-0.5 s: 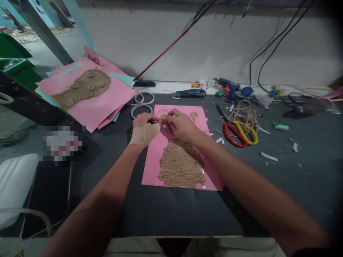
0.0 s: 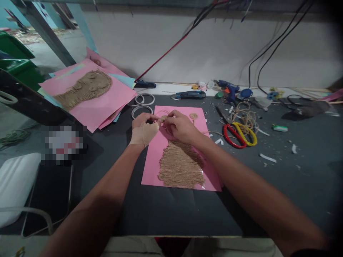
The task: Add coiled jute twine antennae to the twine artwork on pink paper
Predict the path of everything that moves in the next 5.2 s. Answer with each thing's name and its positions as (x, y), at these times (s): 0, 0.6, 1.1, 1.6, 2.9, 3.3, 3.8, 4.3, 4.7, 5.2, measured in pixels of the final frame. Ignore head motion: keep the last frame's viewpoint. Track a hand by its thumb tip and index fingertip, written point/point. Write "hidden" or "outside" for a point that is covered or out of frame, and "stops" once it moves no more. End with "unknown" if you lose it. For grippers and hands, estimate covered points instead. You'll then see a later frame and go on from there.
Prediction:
left hand: (158, 120)/(160, 120) (158, 120)/(160, 121) (158, 116)/(159, 117) (156, 102)/(157, 103) (152, 102)/(154, 104) stops

